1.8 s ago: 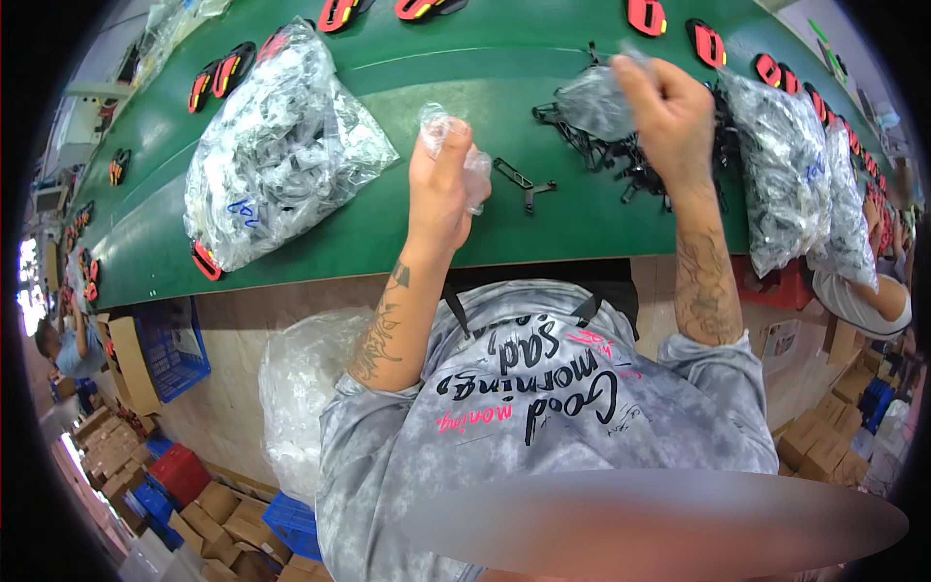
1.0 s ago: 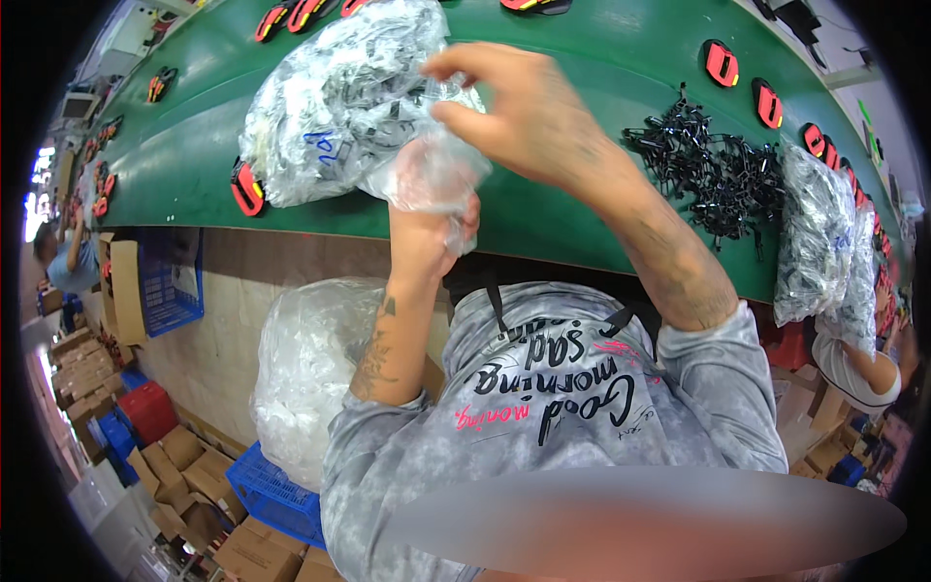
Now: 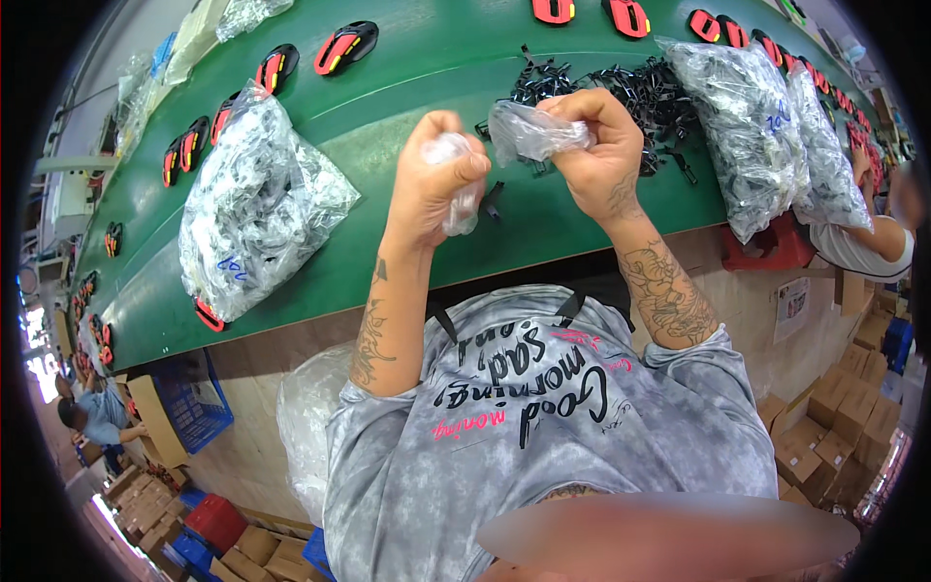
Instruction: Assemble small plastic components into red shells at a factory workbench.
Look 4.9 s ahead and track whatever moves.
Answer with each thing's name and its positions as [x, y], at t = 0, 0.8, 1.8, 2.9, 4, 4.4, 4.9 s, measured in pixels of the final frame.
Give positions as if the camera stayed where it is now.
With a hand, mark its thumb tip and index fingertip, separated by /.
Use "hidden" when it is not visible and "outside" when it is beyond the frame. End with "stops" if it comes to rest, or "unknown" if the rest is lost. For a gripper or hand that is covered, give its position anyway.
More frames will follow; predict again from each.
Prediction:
crumpled wad of clear plastic bags: [458, 178] [483, 221] [364, 309] [331, 275] [417, 187] [421, 182] [408, 197]
small clear plastic bag: [532, 132] [491, 139] [513, 103] hidden hidden hidden hidden
small clear plastic bag: hidden hidden hidden hidden [455, 151] [495, 135] [525, 87]
left hand: [476, 144]/[482, 140] [496, 166]/[493, 175] [348, 286]/[366, 222] [296, 237]/[309, 239] [430, 148]/[422, 165] [421, 137]/[408, 136] [392, 143]/[390, 143]
right hand: [531, 138]/[546, 125] [505, 152]/[508, 141] [544, 77]/[532, 64] [308, 198]/[305, 186] [525, 114]/[515, 125] [539, 116]/[547, 139] [574, 62]/[595, 86]

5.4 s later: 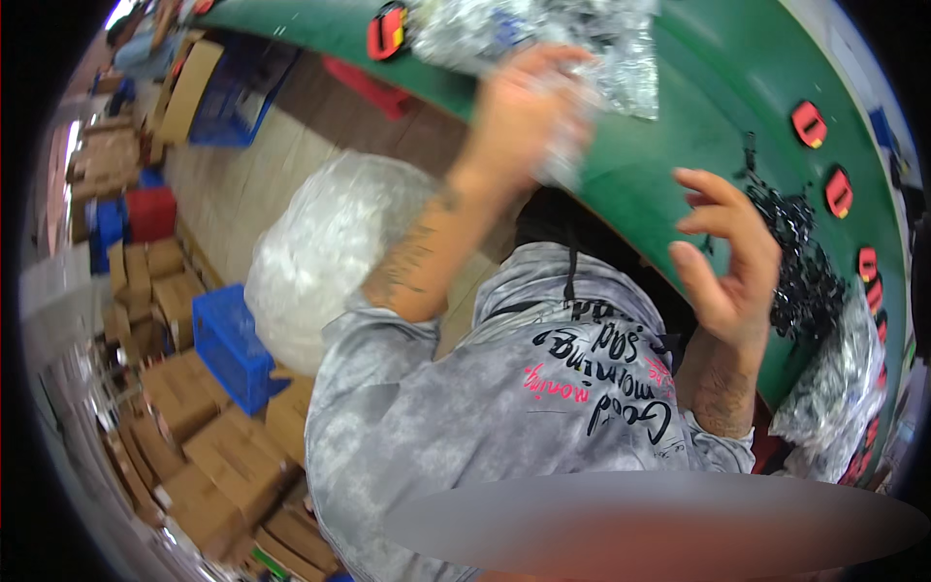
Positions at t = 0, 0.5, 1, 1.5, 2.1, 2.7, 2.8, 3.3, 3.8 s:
red and black mouse shell: [809, 124] [809, 124] [809, 124] [794, 103] [689, 80] [700, 214] [710, 227] [707, 243] [707, 246]
black Y-shaped plastic piece: hidden hidden [722, 119] [736, 135] [733, 138] [732, 119] [726, 118] [772, 243] [729, 262]
left hand: [559, 79]/[566, 56] [310, 252]/[307, 265] [260, 262]/[250, 278] [790, 93]/[762, 69] [677, 113]/[677, 45] [700, 224]/[714, 194] [709, 225]/[722, 201] [705, 242]/[722, 215] [708, 250]/[725, 222]
right hand: [681, 245]/[692, 221] [782, 251]/[783, 247] [747, 164]/[734, 141] [738, 177]/[734, 159] [741, 150]/[737, 134] [749, 132]/[753, 106] [728, 137]/[731, 102] [767, 250]/[763, 257] [737, 274]/[737, 281]

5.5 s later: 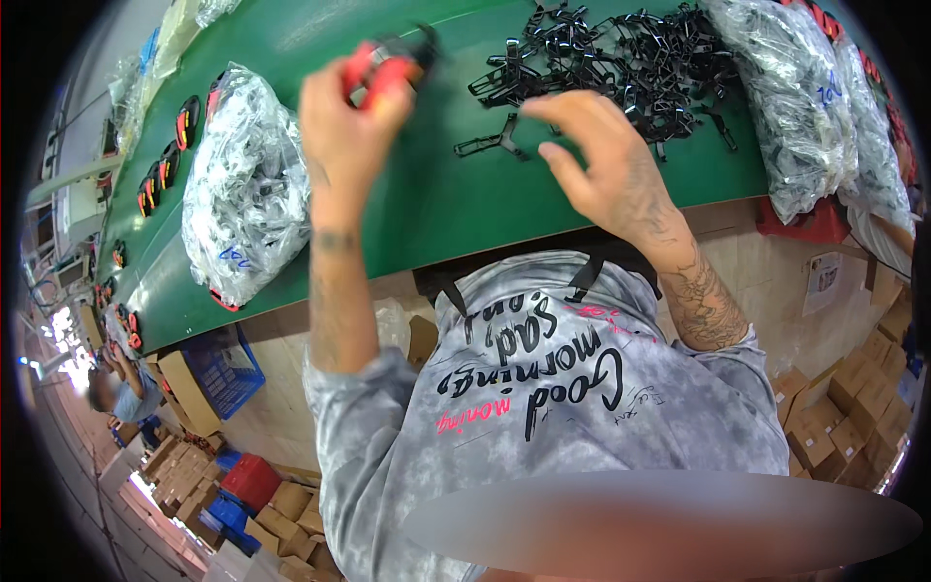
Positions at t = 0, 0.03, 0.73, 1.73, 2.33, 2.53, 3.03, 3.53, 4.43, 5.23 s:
red and black mouse shell: [386, 68] [362, 45] [272, 59] stops
red and black mouse shell: hidden hidden outside [516, 158] [522, 156] [517, 159] [528, 161] [521, 182] [327, 11] [327, 11]
black Y-shaped plastic piece: [495, 141] [495, 141] [536, 177] [511, 171] [509, 169] hidden hidden hidden hidden hidden
left hand: [429, 110]/[387, 76] [395, 71]/[352, 55] [434, 11]/outside [496, 185]/[490, 135] [494, 181]/[494, 134] [488, 178]/[488, 135] [482, 176]/[491, 135] [511, 209]/[501, 153] outside [465, 175]/[464, 130]
right hand: [552, 154]/[540, 110] [550, 161]/[523, 126] [546, 211]/[543, 196] [530, 166]/[552, 162] [528, 166]/[553, 168] [520, 174]/[548, 142] [528, 188]/[533, 121] [532, 178]/[532, 151] [634, 157]/[635, 140] [536, 84]/[554, 70]

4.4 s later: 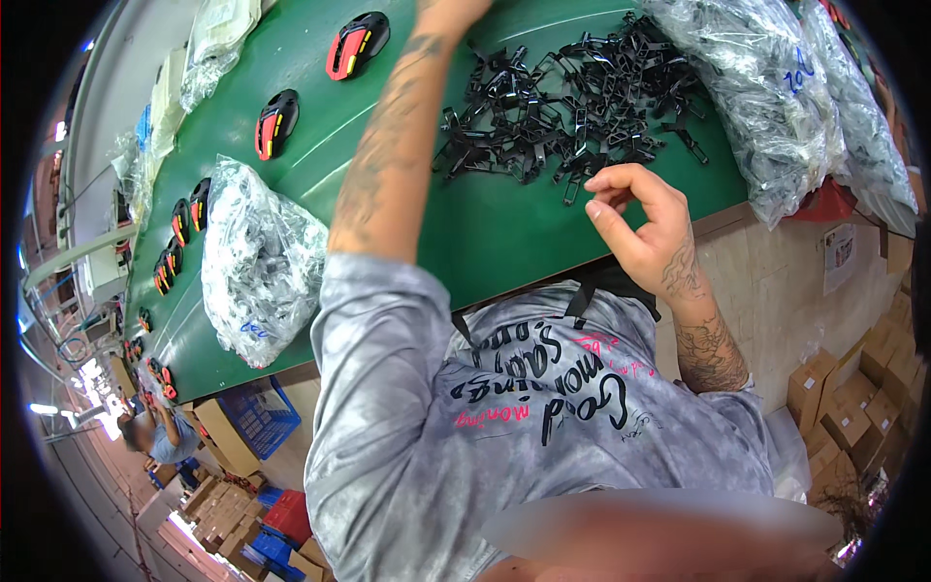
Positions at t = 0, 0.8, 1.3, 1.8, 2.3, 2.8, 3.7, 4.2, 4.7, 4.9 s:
red and black mouse shell: hidden [479, 209] [504, 202] [502, 201] [484, 205] [490, 207] [378, 42] [357, 49] stops
red and black mouse shell: hidden hidden hidden hidden hidden hidden outside [484, 128] [460, 258] [468, 246]
black Y-shaped plastic piece: hidden [506, 121] [534, 211] [490, 216] [474, 222] hidden hidden hidden hidden hidden
left hand: outside [444, 237]/[441, 191] [464, 230]/[470, 179] [470, 233]/[470, 179] [462, 226]/[463, 182] [456, 229]/[457, 186] [398, 48]/[357, 64] outside [462, 277]/[445, 217] [473, 259]/[453, 192]
right hand: [596, 205]/[597, 187] [496, 143]/[514, 123] [534, 204]/[539, 201] [492, 215]/[514, 224] [487, 222]/[517, 195] [484, 232]/[497, 168] [603, 176]/[599, 158] [659, 181]/[657, 173] [495, 146]/[483, 128] [485, 123]/[472, 107]

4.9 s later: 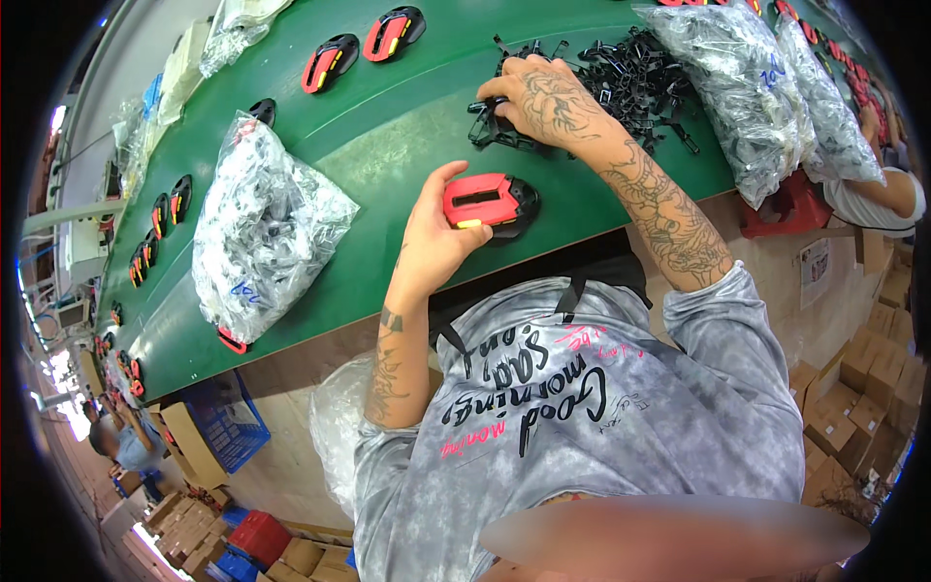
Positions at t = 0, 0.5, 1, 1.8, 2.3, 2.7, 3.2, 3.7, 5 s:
red and black mouse shell: [489, 205] [518, 178] [508, 170] [509, 158] [514, 148] [505, 166] [507, 166] [372, 26] [331, 44]
black Y-shaped plastic piece: [483, 106] [529, 145] [513, 173] hidden hidden hidden hidden hidden hidden
left hand: [485, 231]/[469, 167] [500, 190]/[501, 149] [496, 186]/[499, 145] [478, 178]/[483, 132] [471, 166]/[477, 130] [499, 217]/[483, 146] [485, 199]/[480, 131] [401, 47]/[373, 35] [264, 191]/[260, 178]
right hand: [501, 108]/[489, 94] [544, 129]/[542, 122] [532, 177]/[547, 175] [501, 164]/[513, 104] [514, 152]/[507, 106] [497, 146]/[502, 138] [511, 171]/[522, 113] [603, 205]/[602, 179] [563, 158]/[559, 150]

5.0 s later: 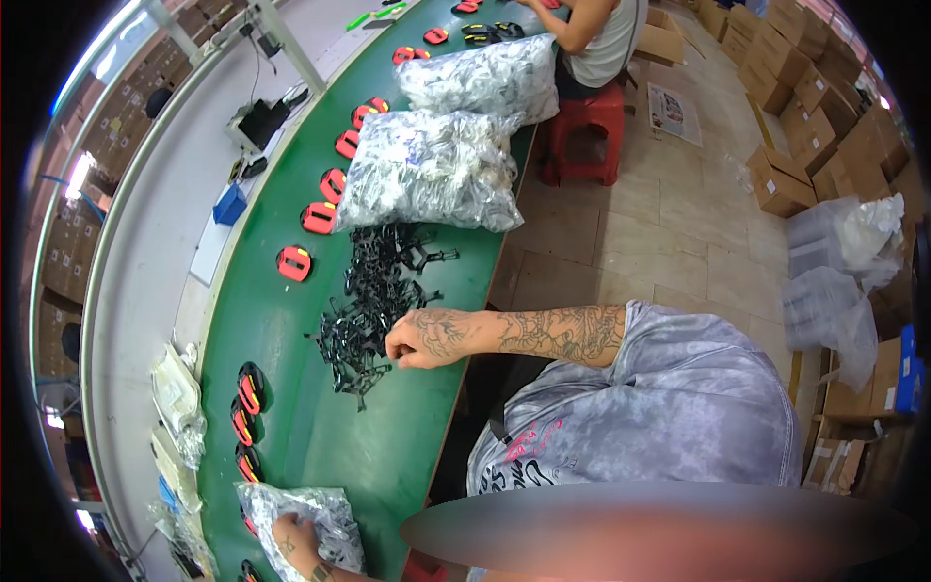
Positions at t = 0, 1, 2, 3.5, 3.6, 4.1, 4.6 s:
red and black mouse shell: [294, 263] [287, 265] [358, 449] [336, 399] [347, 408] [414, 416] [401, 405]
black Y-shaped plastic piece: hidden [359, 332] [361, 314] [379, 372] [382, 375] [401, 381] [411, 359]
left hand: [298, 519]/[288, 513] [304, 257]/[272, 277] [329, 461]/[329, 437] [335, 413]/[314, 386] [337, 418]/[320, 392] [379, 389]/[375, 382] [410, 416]/[395, 393]
right hand: [406, 359]/[403, 355] [364, 324]/[359, 328] [372, 322]/[359, 308] [387, 367]/[382, 370] [393, 370]/[393, 374] [402, 373]/[399, 377] [419, 367]/[404, 359]

